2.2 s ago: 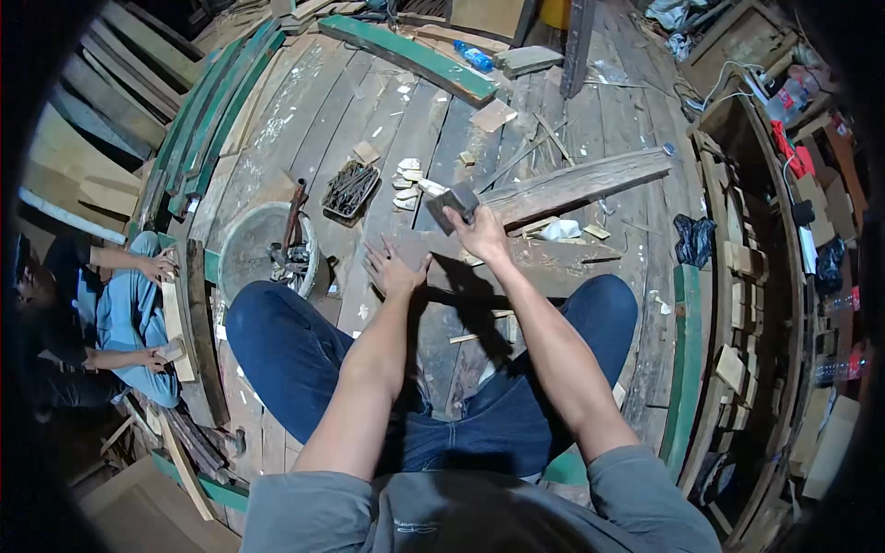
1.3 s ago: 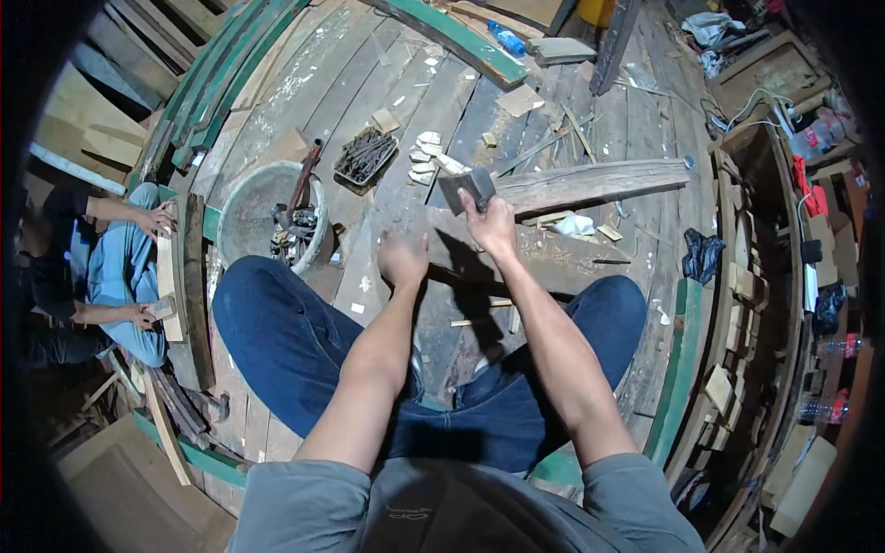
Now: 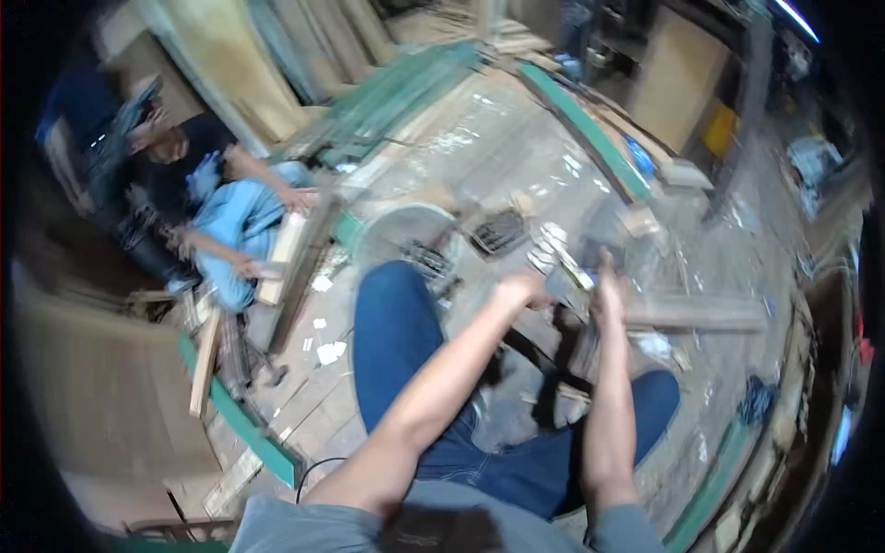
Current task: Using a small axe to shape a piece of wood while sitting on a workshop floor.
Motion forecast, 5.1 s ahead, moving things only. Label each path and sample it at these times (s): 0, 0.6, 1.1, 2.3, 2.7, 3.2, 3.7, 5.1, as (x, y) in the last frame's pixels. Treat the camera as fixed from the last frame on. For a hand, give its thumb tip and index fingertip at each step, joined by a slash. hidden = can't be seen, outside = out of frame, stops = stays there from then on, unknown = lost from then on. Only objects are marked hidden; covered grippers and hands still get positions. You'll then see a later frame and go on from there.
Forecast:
small axe with dark handle: (603, 263) (573, 248) (596, 263) (593, 264) (588, 263) (600, 265) (628, 259) (608, 262)
left hand: (517, 292)/(503, 281) (301, 291)/(295, 296) (285, 268)/(286, 279) (297, 256)/(298, 262) (321, 213)/(325, 220) (554, 159)/(547, 150) (598, 277)/(597, 255) (587, 264)/(598, 241)
right hand: (576, 242)/(571, 265) (575, 233)/(577, 256) (592, 251)/(592, 274) (596, 252)/(595, 277) (594, 251)/(595, 276) (601, 255)/(603, 276) (619, 254)/(622, 274) (596, 272)/(604, 275)

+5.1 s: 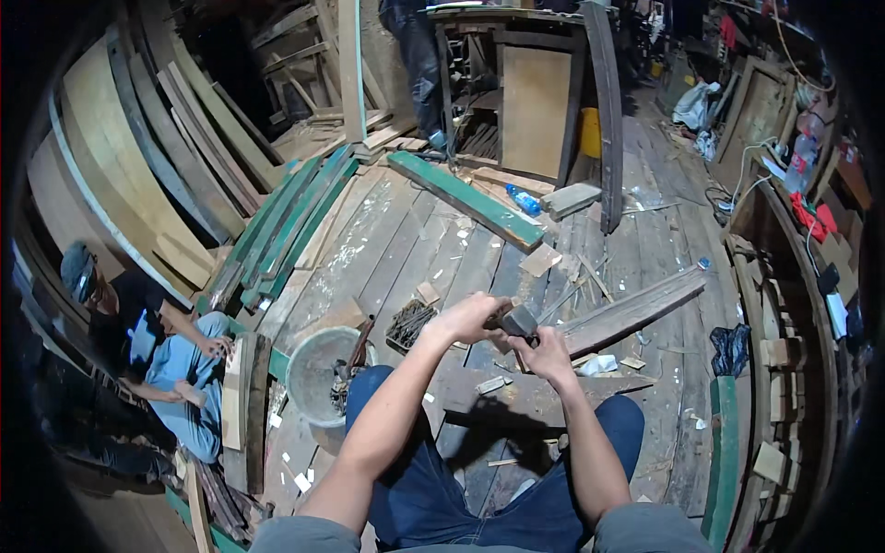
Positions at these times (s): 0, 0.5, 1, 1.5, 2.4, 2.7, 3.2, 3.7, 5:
small axe with dark handle: (520, 326) (514, 332) (507, 364) (512, 348) (512, 355) (505, 354) (511, 354) (513, 355) (518, 327)
left hand: (500, 337)/(504, 312) (491, 334)/(491, 313) (499, 354)/(498, 332) (501, 345)/(503, 331) (494, 356)/(497, 350) (489, 353)/(486, 346) (493, 353)/(495, 349) (495, 353)/(502, 347) (482, 325)/(493, 291)
right hand: (512, 340)/(523, 338) (532, 360)/(542, 337) (533, 377)/(548, 352) (513, 367)/(525, 330) (514, 371)/(519, 355) (506, 371)/(513, 354) (516, 374)/(522, 357) (517, 374)/(524, 355) (543, 359)/(552, 353)

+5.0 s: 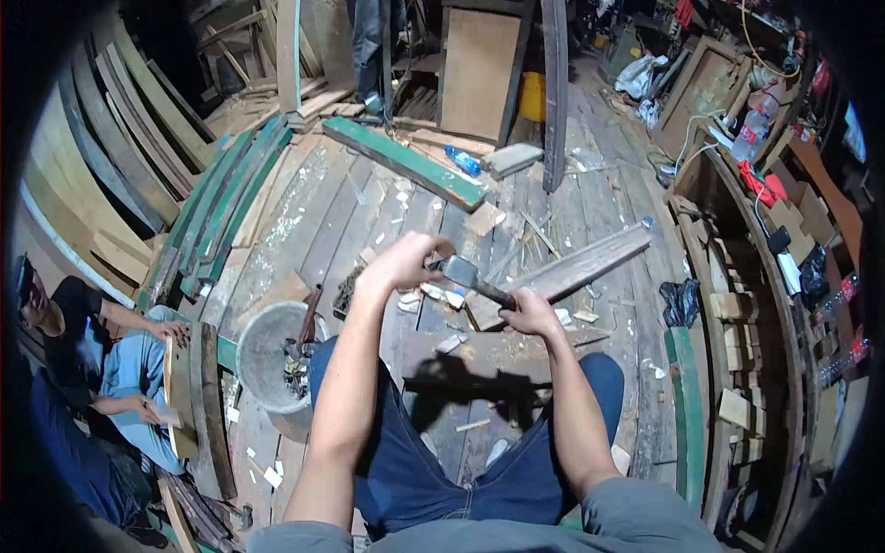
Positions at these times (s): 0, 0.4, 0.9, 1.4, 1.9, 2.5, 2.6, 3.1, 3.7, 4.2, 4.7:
small axe with dark handle: (477, 282) (468, 314) (470, 340) (484, 283) (478, 324) (478, 332) (474, 337) (479, 333) stops
left hand: (442, 281)/(451, 246) (439, 281)/(427, 254) (449, 267)/(433, 253) (413, 215)/(405, 215) (409, 226)/(400, 225) (405, 223)/(397, 222) (408, 226)/(398, 225) (440, 273)/(428, 265) (575, 428)/(567, 398) (591, 442)/(597, 411) (528, 348)/(524, 331)
right hand: (504, 314)/(512, 308) (480, 346)/(492, 356) (469, 371)/(481, 386) (459, 321)/(470, 332) (471, 356)/(476, 372) (470, 361)/(479, 374) (470, 368)/(475, 381) (468, 364)/(470, 374) (473, 370)/(477, 377) (478, 367)/(480, 373) (465, 370)/(464, 379)

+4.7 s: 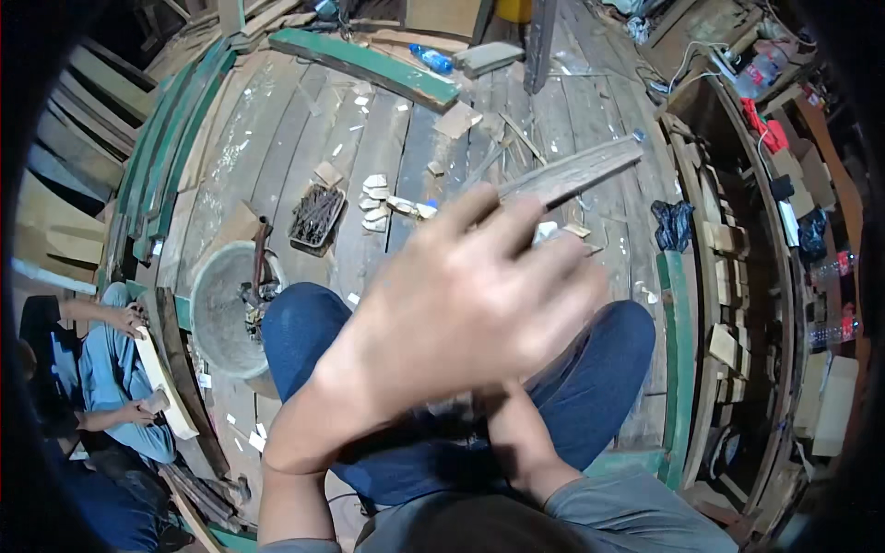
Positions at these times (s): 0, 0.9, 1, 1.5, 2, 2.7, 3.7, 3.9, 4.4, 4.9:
small axe with dark handle: (459, 256) (456, 257) (454, 256) (455, 255) (455, 255) (452, 255) (198, 6) (207, 34) (228, 89) (249, 71)
left hand: (556, 309)/(552, 285) (594, 420)/(637, 420) (580, 409)/(590, 412) (526, 423)/(488, 442) (512, 387)/(509, 422) (441, 144)/(437, 116) (233, 69)/(299, 59) (237, 83)/(298, 64) (165, 99)/(214, 76) (294, 151)/(329, 140)
right hand: (439, 295)/(438, 305) (449, 294)/(453, 302) (443, 295)/(447, 302) (445, 295)/(447, 301) (438, 292)/(439, 299) (442, 293)/(445, 299) (239, 90)/(262, 73) (246, 125)/(262, 107) (194, 132)/(209, 115) (279, 137)/(294, 126)

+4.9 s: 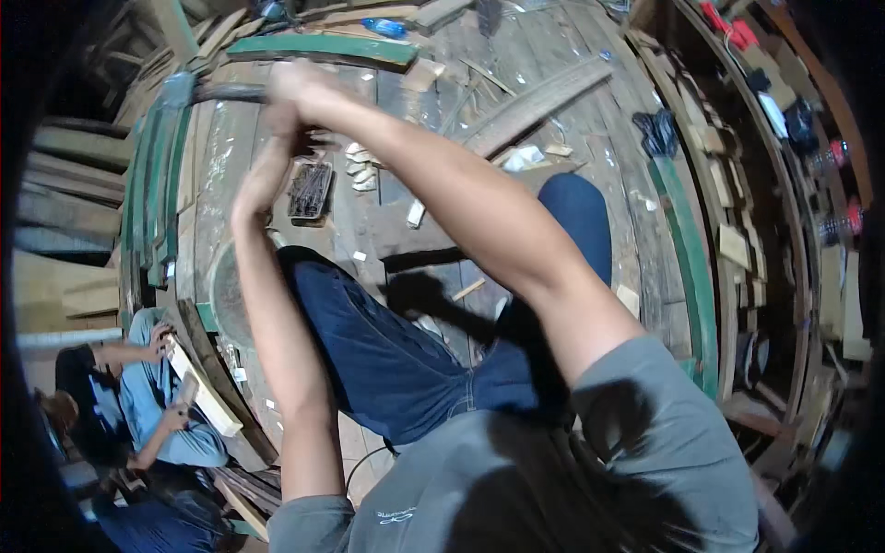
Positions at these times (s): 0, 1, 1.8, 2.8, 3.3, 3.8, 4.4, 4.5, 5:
small axe with dark handle: (214, 91) (394, 137) (403, 173) (435, 198) (431, 169) (419, 185) (424, 195) (420, 197) (418, 171)
left hand: (265, 136)/(295, 123) (333, 167)/(326, 166) (358, 175)/(343, 169) (367, 151)/(342, 157) (300, 111)/(291, 128) (297, 109)/(287, 126) (277, 115)/(268, 130) stops
right hand: (254, 133)/(264, 122) (396, 182)/(403, 189) (422, 199)/(428, 194) (447, 231)/(463, 231) (433, 211)/(448, 217) (438, 219)/(457, 225) (441, 231)/(455, 228) (439, 230)/(452, 228) (434, 212)/(443, 217)

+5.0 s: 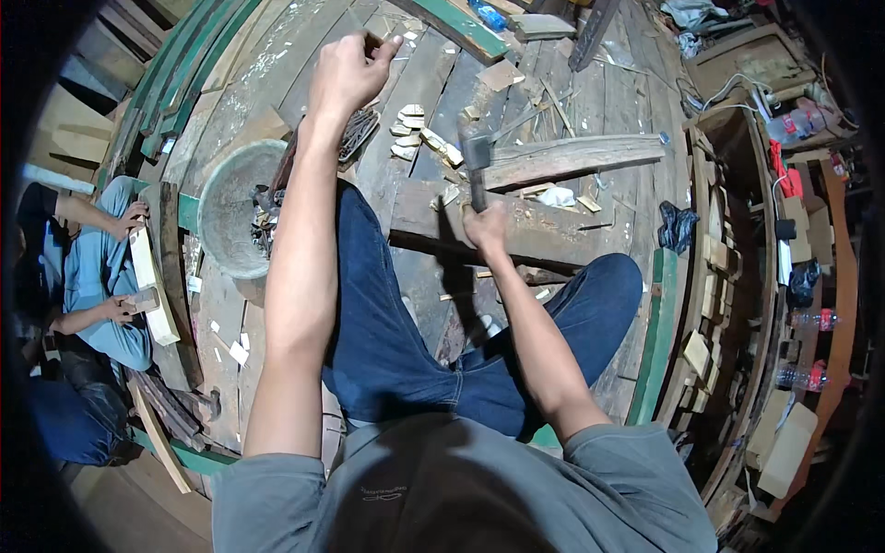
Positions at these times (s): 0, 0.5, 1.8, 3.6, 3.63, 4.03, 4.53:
small axe with dark handle: (476, 166) (482, 153) (464, 191) (467, 198) (469, 197) stops
left hand: (402, 42)/(379, 48) (406, 47)/(383, 52) (434, 59)/(412, 65) (432, 62)/(402, 71) (435, 64)/(404, 72) (424, 100)/(397, 101) (420, 119)/(394, 114)
right hand: (471, 212)/(475, 220) (472, 199)/(481, 217) (468, 234)/(473, 238) (470, 237)/(474, 243) (466, 237)/(469, 244) (465, 223)/(469, 228) (457, 222)/(460, 225)

